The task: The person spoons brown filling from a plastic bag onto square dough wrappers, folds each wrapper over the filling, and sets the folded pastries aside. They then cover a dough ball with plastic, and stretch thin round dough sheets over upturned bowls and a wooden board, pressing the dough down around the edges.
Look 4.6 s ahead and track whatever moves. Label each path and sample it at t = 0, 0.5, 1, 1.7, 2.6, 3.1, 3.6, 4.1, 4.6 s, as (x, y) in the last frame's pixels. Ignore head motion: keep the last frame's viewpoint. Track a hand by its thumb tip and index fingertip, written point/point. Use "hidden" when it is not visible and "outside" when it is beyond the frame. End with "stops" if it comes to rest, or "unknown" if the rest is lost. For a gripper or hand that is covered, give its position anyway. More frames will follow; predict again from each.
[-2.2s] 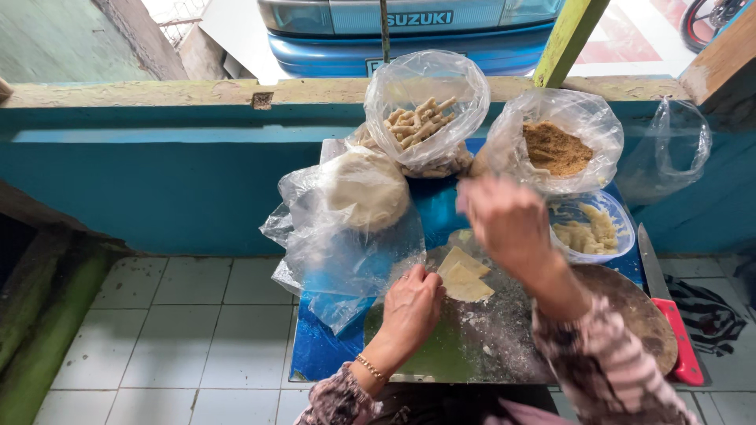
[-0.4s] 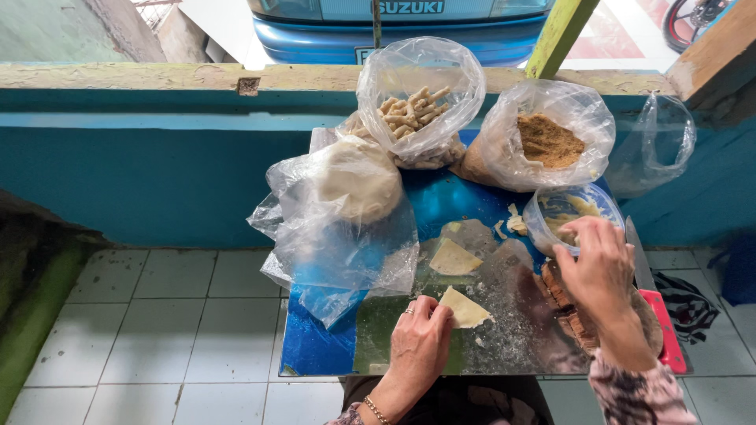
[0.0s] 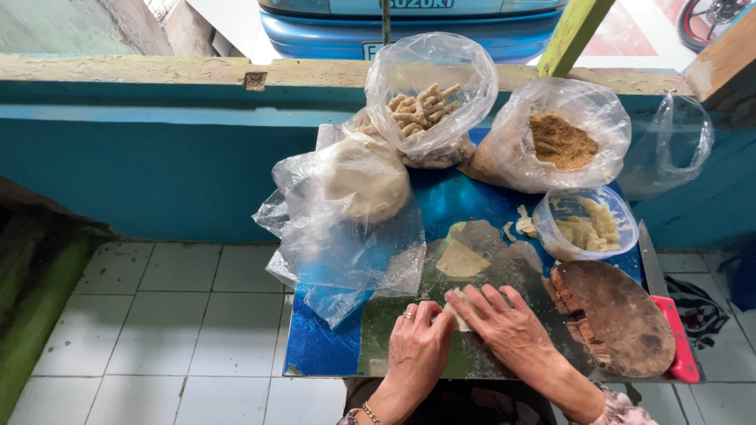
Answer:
left hand: (445, 327)/(446, 322) (446, 324)/(447, 323) (443, 325)/(445, 321) (437, 286)/(440, 268) stops
right hand: (478, 319)/(451, 288) (501, 288)/(474, 272) (481, 336)/(481, 294) (476, 275)/(472, 253) (485, 272)/(462, 252) (486, 262)/(460, 247) (487, 257)/(453, 240) (484, 258)/(453, 239) (486, 263)/(456, 248)

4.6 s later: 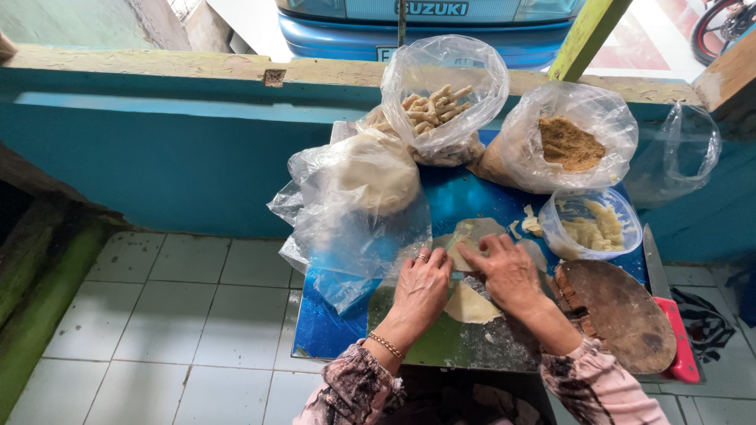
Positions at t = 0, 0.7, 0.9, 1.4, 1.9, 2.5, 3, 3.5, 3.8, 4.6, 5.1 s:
small white plastic spoon: hidden hidden hidden hidden (555, 164) (578, 155) (498, 293) (478, 308) (481, 308) (563, 167) (570, 160)
left hand: (440, 281)/(446, 265) (439, 280)/(447, 264) (439, 284)/(447, 268) (432, 321)/(444, 305) (438, 310)/(444, 300) (436, 317)/(441, 307) (446, 314)/(454, 296) (452, 327)/(462, 311) (457, 330)/(466, 312) (449, 323)/(454, 310) (450, 326)/(453, 313)
right hand: (491, 263)/(461, 247) (489, 258)/(462, 242) (508, 271)/(475, 255) (554, 161)/(563, 161) (563, 161)/(567, 159) (599, 149)/(593, 147) (518, 285)/(510, 281) (512, 335)/(497, 310) (516, 335)/(502, 308) (575, 159)/(570, 161) (581, 148)/(581, 153)

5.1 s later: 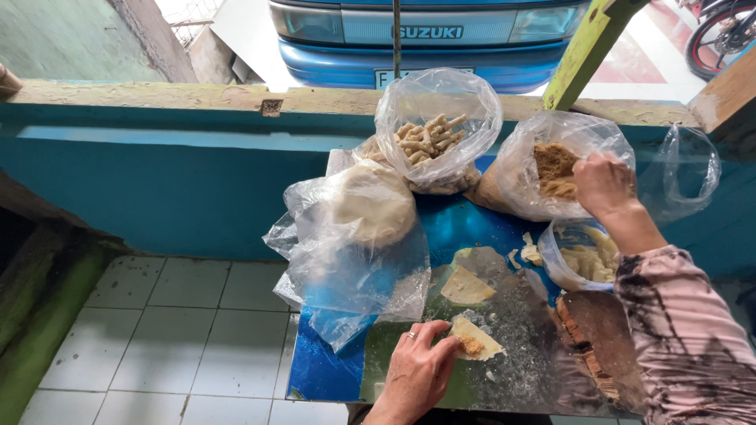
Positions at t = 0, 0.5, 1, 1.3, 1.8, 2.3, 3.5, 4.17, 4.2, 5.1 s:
small white plastic spoon: (568, 182) (550, 172) (556, 182) (577, 160) (559, 194) (638, 179) (544, 181) hidden hidden (571, 195)
right hand: (579, 170)/(580, 175) (554, 159)/(549, 163) (571, 173)/(575, 176) (589, 148)/(590, 148) (581, 187)/(582, 184) (672, 213)/(663, 203) (540, 152)/(540, 152) (557, 201)/(556, 181) (559, 201)/(558, 175) (478, 360)/(478, 342)

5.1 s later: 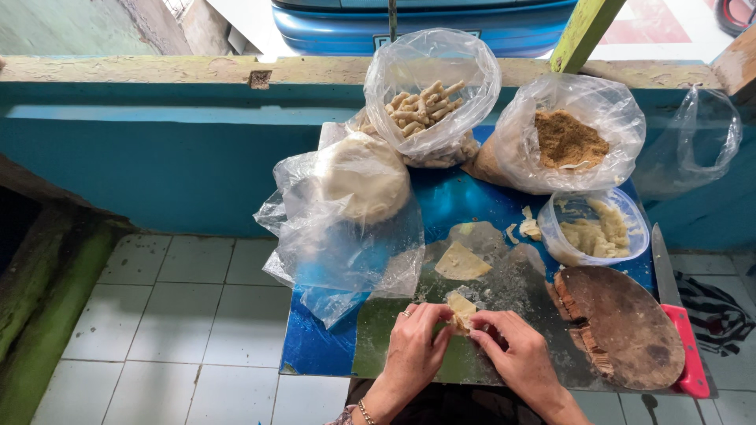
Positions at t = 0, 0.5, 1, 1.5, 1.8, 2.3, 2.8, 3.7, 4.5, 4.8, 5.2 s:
pale dough wrapper: (461, 313) (462, 310) (460, 303) (462, 300) (459, 310) (460, 313) (462, 311) (459, 315) (465, 302) (462, 307) (468, 154)
left hand: (449, 328)/(447, 315) (451, 334)/(459, 324) (460, 330)/(455, 318) (452, 313)/(451, 316) (452, 324)/(450, 326) (453, 324)/(450, 326) (455, 319)/(451, 320) (458, 332)/(456, 311) (451, 302)/(449, 300) (459, 311)/(453, 305) (446, 293)/(447, 288)
right hand: (475, 335)/(476, 317) (472, 343)/(468, 320) (469, 322)/(466, 311) (466, 323)/(466, 316) (465, 328)/(472, 322) (466, 333)/(466, 323) (467, 330)/(468, 320) (471, 322)/(472, 313) (466, 312)/(461, 280) (469, 311)/(465, 294) (483, 163)/(477, 147)

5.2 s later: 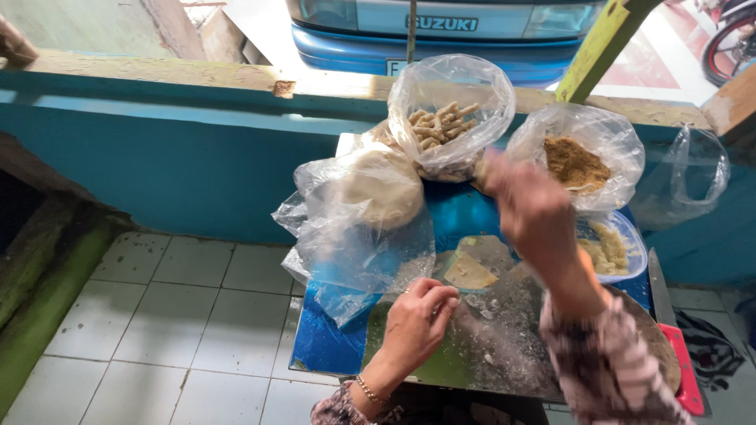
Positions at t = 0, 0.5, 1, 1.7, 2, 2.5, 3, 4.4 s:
small white plastic spoon: (579, 189) (579, 187) (581, 183) (585, 179) (587, 176) (507, 250) (489, 257) (576, 176)
left hand: (451, 303)/(452, 298) (442, 287)/(447, 273) (440, 252)/(439, 242) (446, 264)/(442, 263) (453, 270)/(449, 261) (459, 266)/(466, 254) (455, 281)/(471, 268) (438, 270)/(442, 263)
right hand: (496, 179)/(491, 163) (582, 187)/(587, 183) (567, 174)/(570, 180) (570, 177)/(570, 177) (600, 170)/(598, 174) (529, 246)/(526, 244) (497, 255)/(498, 253) (489, 273)/(461, 259)

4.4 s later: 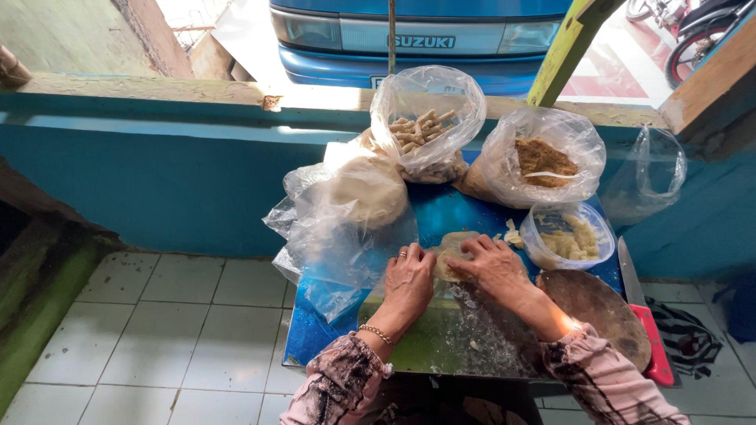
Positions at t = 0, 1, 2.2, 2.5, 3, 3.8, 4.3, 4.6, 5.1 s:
left hand: (426, 271)/(430, 263) (436, 267)/(431, 266) (436, 266)/(441, 262) (438, 261)/(442, 257) (449, 274)/(446, 265) (449, 255)/(441, 246) (444, 258)/(443, 258) stops
right hand: (475, 273)/(448, 260) (477, 269)/(482, 266) (453, 283)/(450, 265) (456, 283)/(449, 266) (451, 259)/(450, 253) (454, 260)/(454, 254) (448, 257)/(455, 255) (450, 265)/(455, 259) (456, 251)/(455, 245)

